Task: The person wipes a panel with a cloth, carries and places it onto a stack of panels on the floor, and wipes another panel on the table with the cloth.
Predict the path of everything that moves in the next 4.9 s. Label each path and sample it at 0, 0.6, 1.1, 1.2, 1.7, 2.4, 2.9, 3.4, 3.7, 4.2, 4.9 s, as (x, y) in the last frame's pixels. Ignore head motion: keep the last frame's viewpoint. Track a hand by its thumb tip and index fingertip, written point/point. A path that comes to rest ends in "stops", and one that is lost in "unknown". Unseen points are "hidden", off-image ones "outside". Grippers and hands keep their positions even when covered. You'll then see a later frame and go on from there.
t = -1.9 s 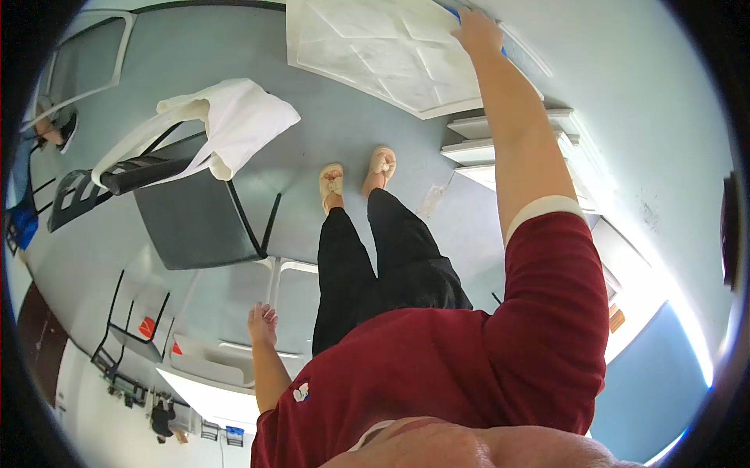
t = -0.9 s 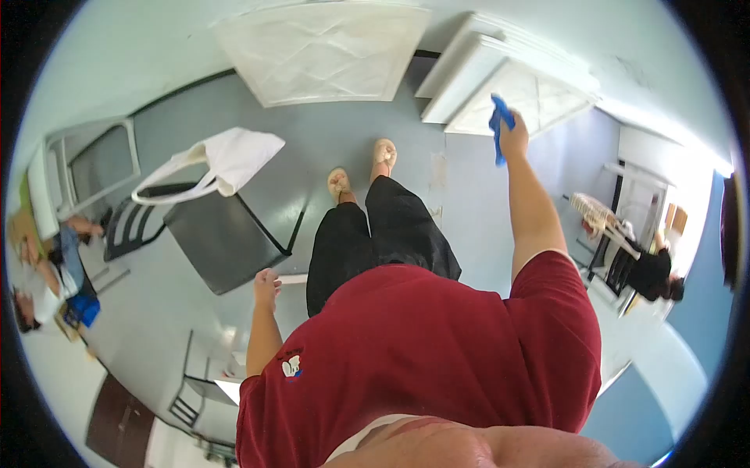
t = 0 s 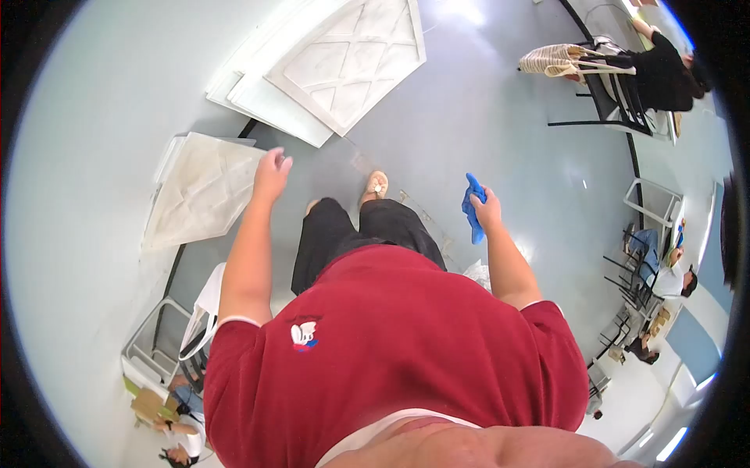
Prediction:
blue cloth: (473, 206) (455, 40) outside outside outside (499, 31) (460, 106) (428, 196) (364, 255) (290, 402) (312, 428)
white square panel: (349, 61) (349, 61) (354, 50) (356, 54) (388, 73) (415, 118) (400, 210) (383, 320) (391, 373) (412, 404) (411, 399)
left hand: (287, 159)/(279, 152) (266, 69)/(265, 74) (266, 79)/(264, 86) (264, 85)/(263, 91) (299, 119)/(300, 126) (360, 167)/(366, 175) (392, 321)/(396, 317) (442, 428)/(440, 421) (482, 437)/(477, 432) (504, 413)/(501, 408) (481, 395)/(480, 388)
right hand: (470, 195)/(475, 187) (452, 26)/(457, 26) outside outside outside (476, 33)/(488, 35) (459, 118)/(461, 111) (430, 210)/(440, 192) (362, 275)/(362, 258) (299, 415)/(292, 405) (325, 434)/(318, 428)

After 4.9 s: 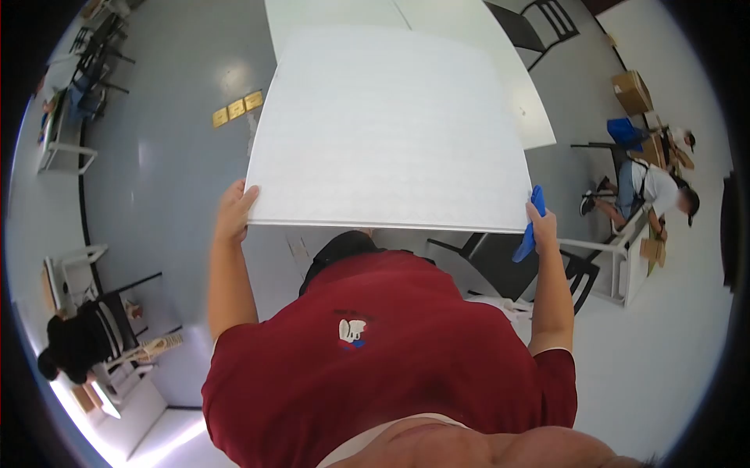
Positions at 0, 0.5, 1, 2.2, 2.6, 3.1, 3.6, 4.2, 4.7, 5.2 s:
blue cloth: (530, 227) (525, 154) (510, 144) (531, 156) (504, 160) (501, 153) (464, 105) (479, 106) (487, 119) (446, 128)
white square panel: (389, 131) (386, 95) (366, 101) (372, 128) (363, 115) (362, 110) (358, 113) (368, 109) stops
left hand: (257, 185)/(260, 181) (295, 159)/(290, 158) (290, 180)/(286, 181) (281, 188)/(276, 187) (284, 196)/(282, 198) (275, 188)/(274, 191) (289, 168)/(262, 166) (487, 124)/(484, 101) (491, 135)/(496, 122) (469, 142)/(461, 122)
right hand: (529, 204)/(528, 207) (517, 133)/(519, 137) (501, 127)/(505, 128) (529, 137)/(530, 139) (498, 142)/(500, 146) (494, 136)/(497, 141) (468, 122)/(469, 93) (502, 118)/(507, 103) (517, 135)/(521, 120) (518, 133)/(521, 119)

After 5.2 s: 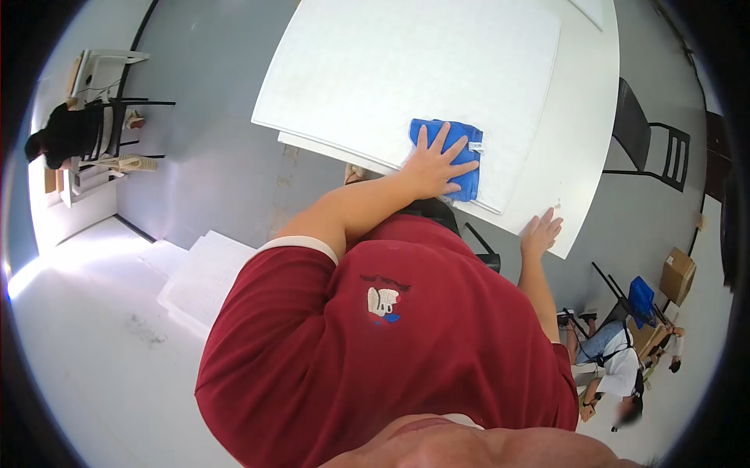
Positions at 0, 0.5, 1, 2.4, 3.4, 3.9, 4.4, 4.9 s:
blue cloth: (449, 156) (408, 124) (343, 104) (309, 58) (392, 40) (448, 67) (481, 84) (510, 101)
left hand: (460, 188)/(470, 162) (414, 150)/(431, 130) (352, 125)/(361, 97) (318, 60)/(321, 39) (411, 46)/(416, 25) (472, 79)/(479, 58) unknown
right hand: (535, 218)/(552, 209) (534, 217)/(551, 209) (496, 179)/(521, 166) (482, 174)/(511, 162) unknown

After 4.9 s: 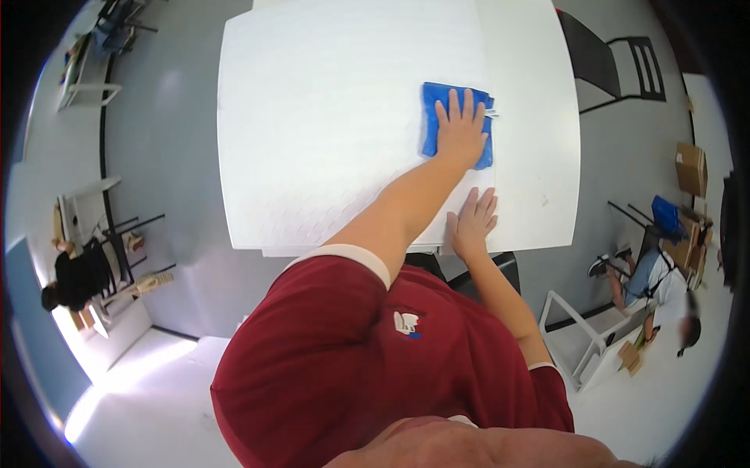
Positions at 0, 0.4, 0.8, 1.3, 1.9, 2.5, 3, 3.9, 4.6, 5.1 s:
blue cloth: (458, 123) (453, 125) (456, 120) (357, 162) (462, 201) (371, 203) (479, 190) (461, 64) (297, 96) (242, 121)
left hand: (485, 134)/(480, 103) (344, 136)/(317, 104) (238, 214)/(234, 214) (241, 218)/(242, 219) (242, 218)/(242, 217) (241, 215)/(239, 216) (241, 219)/(241, 218) (242, 224)/(241, 225) stops
right hand: (450, 214)/(477, 188) (448, 185)/(477, 154) (427, 123)/(442, 97) (335, 175)/(331, 152) (438, 198)/(456, 180) (347, 220)/(345, 196) (457, 182)/(478, 165) (435, 60)/(443, 41) (279, 116)/(272, 93) (232, 141)/(221, 123)

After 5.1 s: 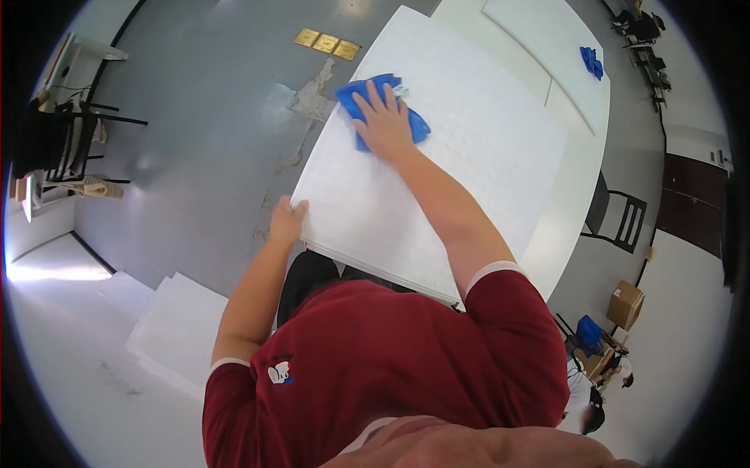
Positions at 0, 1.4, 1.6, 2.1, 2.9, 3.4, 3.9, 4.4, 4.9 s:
blue cloth: (380, 111) (366, 98) (379, 70) (346, 134) (325, 175) (344, 201) (466, 268) (352, 219) (489, 279)
left hand: (305, 203)/(295, 202) (307, 202)/(296, 201) (307, 203)/(296, 203) (309, 202)/(297, 200) (306, 205)/(297, 192) (217, 222)/(222, 216) (247, 211)/(246, 196) (267, 214)/(263, 193) (339, 241)/(339, 214)
right hand: (359, 121)/(360, 95) (344, 107)/(342, 88) (356, 70)/(359, 57) (325, 150)/(320, 130) (308, 192)/(298, 175) (323, 208)/(323, 185) (451, 257)/(474, 251) (331, 234)/(329, 214) (471, 274)/(490, 263)

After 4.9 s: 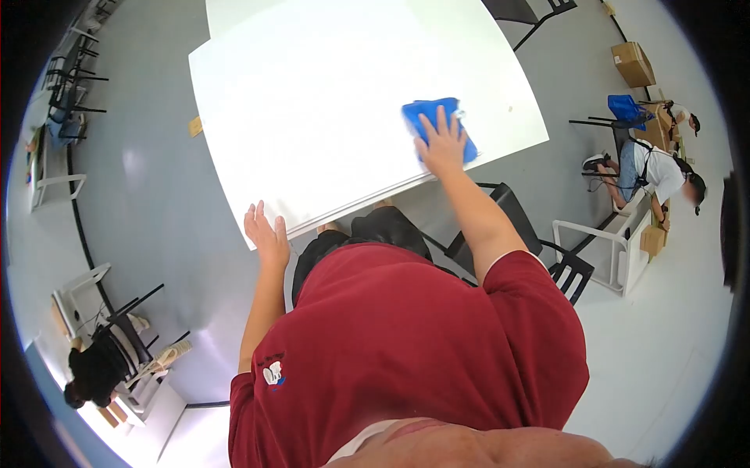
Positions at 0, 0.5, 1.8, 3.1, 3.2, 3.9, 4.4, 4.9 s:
blue cloth: (438, 129) (439, 94) (403, 26) (343, 78) (329, 97) (272, 121) (239, 140) (250, 167)
left hand: (280, 219)/(261, 202) (354, 168)/(324, 126) (355, 166)/(326, 125) (354, 165)/(322, 126) (353, 161)/(316, 128) unknown
right hand: (419, 140)/(423, 116) (420, 105)/(420, 81) (384, 26)/(385, 12) (324, 89)/(320, 71) (323, 89)/(319, 67) (463, 133)/(474, 120) stops

